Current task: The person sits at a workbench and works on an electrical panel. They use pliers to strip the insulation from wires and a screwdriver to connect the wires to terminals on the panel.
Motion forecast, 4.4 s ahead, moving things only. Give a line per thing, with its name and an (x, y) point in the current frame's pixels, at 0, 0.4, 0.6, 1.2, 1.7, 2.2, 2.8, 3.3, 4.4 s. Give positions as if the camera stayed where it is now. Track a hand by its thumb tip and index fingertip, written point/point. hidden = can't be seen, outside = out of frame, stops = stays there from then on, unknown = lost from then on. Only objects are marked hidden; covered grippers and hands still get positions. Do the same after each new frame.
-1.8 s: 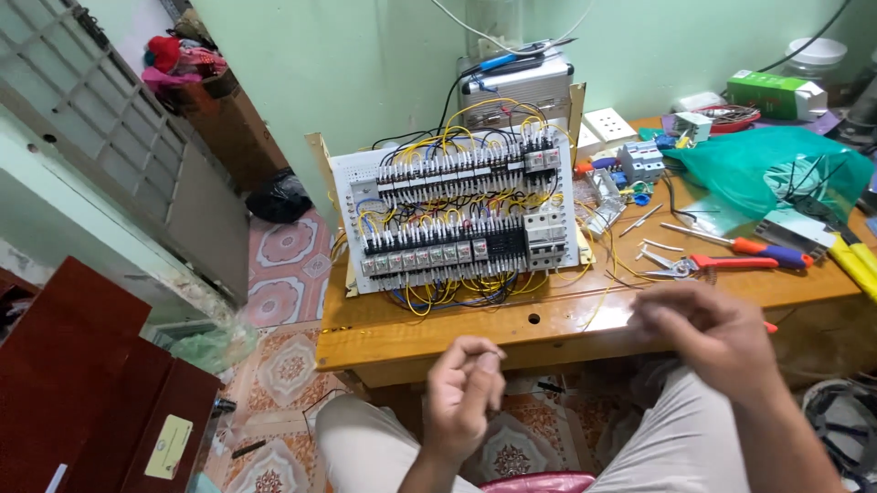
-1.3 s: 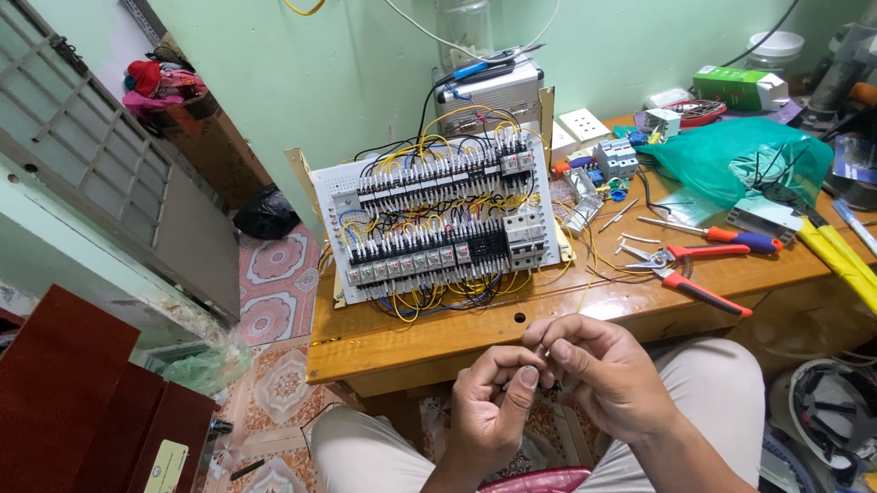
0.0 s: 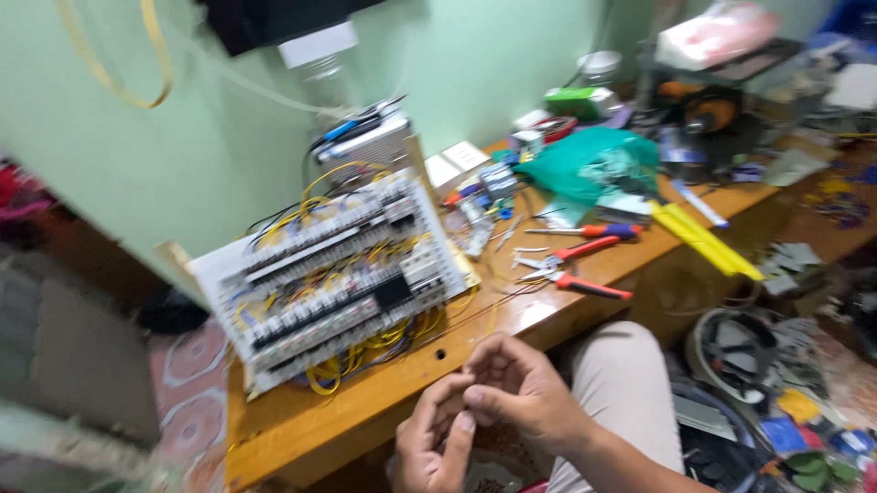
yellow-handled crimping tool: (692, 236) (692, 236) (677, 221) (610, 285) (530, 362) (455, 415) (451, 421) (454, 420) (466, 427)
thin black wire: (463, 374) (444, 404) (427, 413) (369, 428) (346, 455) (370, 477) (380, 474) (387, 477) (376, 462)
small metal crimp terminal: (466, 370) (444, 399) (428, 405) (370, 420) (346, 447) (380, 464) (393, 461) (401, 464) (383, 454)
left hand: (468, 413)/(471, 379) (444, 414)/(448, 387) (429, 418)/(432, 396) (370, 435)/(375, 405) (345, 465)/(354, 429) (361, 486)/(377, 459) (373, 483)/(391, 459) (377, 484)/(398, 462) (380, 467)/(391, 438)
right hand: (466, 392)/(471, 373) (627, 258)/(631, 243) (677, 254)/(697, 219) unknown

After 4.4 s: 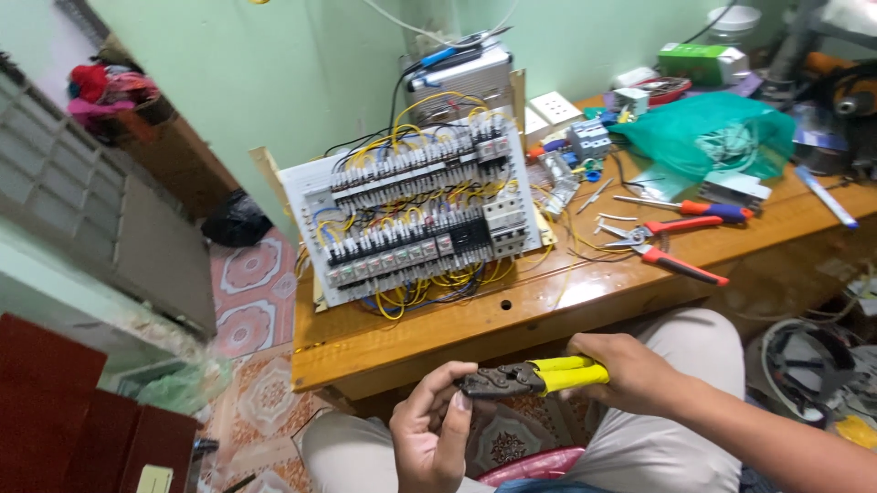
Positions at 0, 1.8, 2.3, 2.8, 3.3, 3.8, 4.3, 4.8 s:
yellow-handled crimping tool: (545, 375) (827, 227) (779, 226) stops
thin black wire: (459, 388) hidden (363, 357) (450, 372) (505, 377) (503, 391) (491, 393) (486, 391)
small white wire sleeve: (618, 216) (618, 216) (618, 216) (618, 216) (618, 216) (618, 216) (618, 216) (578, 261)
small metal crimp terminal: (466, 382) hidden hidden (402, 321) (476, 363) hidden hidden hidden
right hand: (563, 399)/(577, 370) (806, 267)/(826, 231) (680, 274)/(677, 250) (489, 400)/(474, 395) (541, 374)/(520, 367) (537, 381)/(519, 372) (590, 247)/(579, 231) (607, 211)/(610, 212)

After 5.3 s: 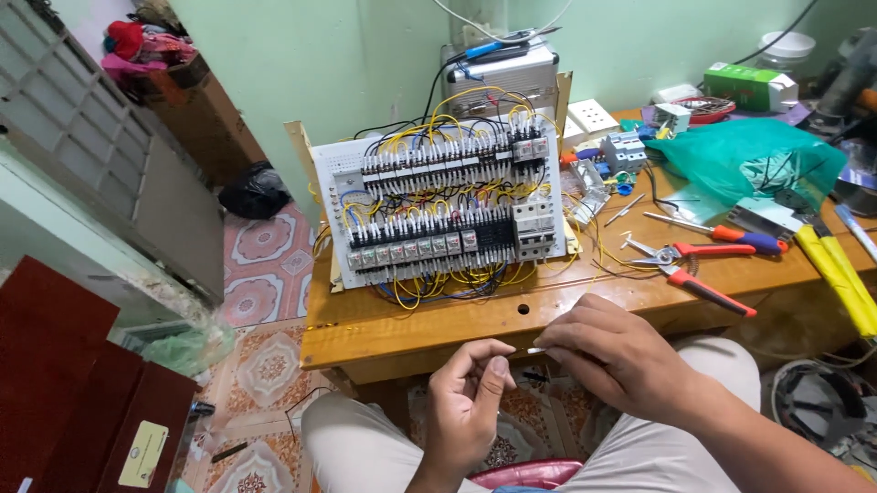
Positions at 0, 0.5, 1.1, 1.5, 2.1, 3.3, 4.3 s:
red-handled wire stripper pliers: (682, 264) (682, 264) (682, 264) (682, 264) (682, 264) (561, 331) (455, 413)
thin black wire: (510, 357) (517, 354) (523, 393) (507, 408) (495, 407) (417, 373) (391, 407)
small white wire sleeve: (536, 351) (536, 352) (545, 367) (504, 394) (507, 427) hidden hidden
left hand: (503, 361)/(512, 352) (511, 361)/(520, 357) (545, 376)/(544, 385) (538, 445)/(526, 448) (495, 399)/(498, 419) (416, 385)/(423, 373) (397, 409)/(406, 402)
right hand: (557, 355)/(543, 345) (556, 356)/(540, 346) (560, 349)/(551, 358) (633, 241)/(604, 239) (663, 227)/(663, 223) (551, 355)/(536, 316) (442, 448)/(419, 383)

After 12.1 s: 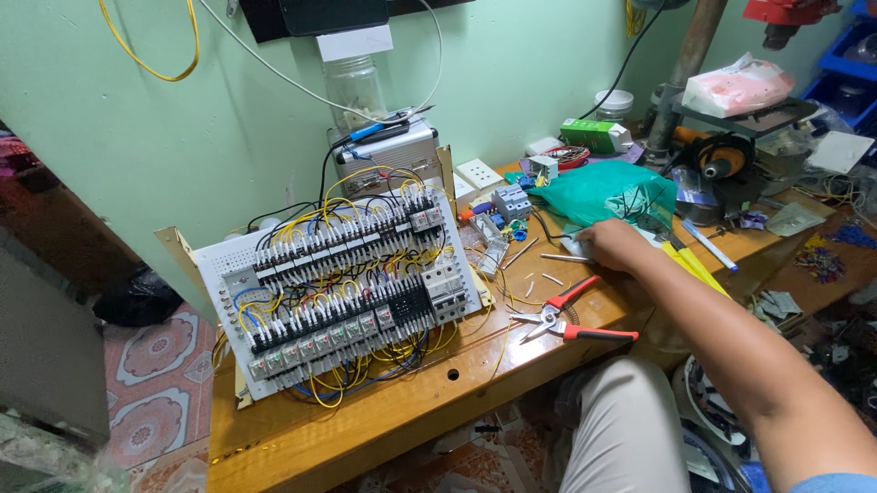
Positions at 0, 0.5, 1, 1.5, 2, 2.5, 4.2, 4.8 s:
yellow-handled crimping tool: (689, 266) (689, 266) (689, 266) (689, 266) (689, 266) (689, 266) (709, 251) (601, 363)
thin black wire: hidden hidden hidden (431, 454) (443, 439) (444, 439) (426, 429) (382, 457)
small white wire sleeve: hidden hidden hidden (453, 492) hidden hidden hidden outside
small metal crimp terminal: hidden hidden hidden (469, 385) (459, 411) (462, 416) (427, 421) (383, 444)
right hand: (585, 246)/(579, 241) (580, 241)/(575, 240) (597, 237)/(600, 239) (492, 391)/(484, 386) (469, 404)/(456, 398) (469, 405)/(456, 396) (708, 281)/(725, 257) (611, 384)/(580, 334)

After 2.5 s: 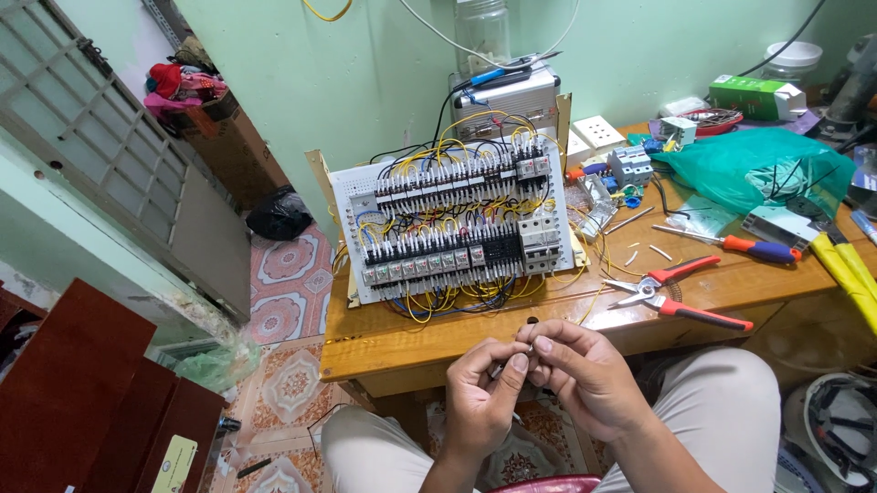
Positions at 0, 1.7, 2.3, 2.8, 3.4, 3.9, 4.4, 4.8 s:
yellow-handled crimping tool: (844, 267) outside (693, 347) (560, 361) (569, 361) (573, 365) (587, 375) (551, 336)
thin black wire: (510, 363) (495, 355) (454, 363) (465, 386) (472, 395) (472, 400) (485, 404) (457, 347)
small white wire sleeve: hidden hidden (476, 401) hidden hidden hidden hidden (472, 381)
small metal crimp terminal: (530, 351) (497, 349) (457, 353) (476, 379) (485, 390) (484, 395) (498, 398) (461, 339)
left hand: (524, 356)/(532, 355) (494, 361)/(499, 341) (459, 370)/(466, 348) (458, 401)/(473, 373) (471, 400)/(485, 384) (470, 403)/(485, 386) (484, 408)/(497, 387) (466, 349)/(469, 330)
right hand: (539, 345)/(528, 335) (869, 288)/outside (700, 372)/(675, 314) (642, 384)/(547, 330) (653, 363)/(558, 324) (621, 371)/(571, 318) (601, 377)/(587, 347) (609, 351)/(587, 320)

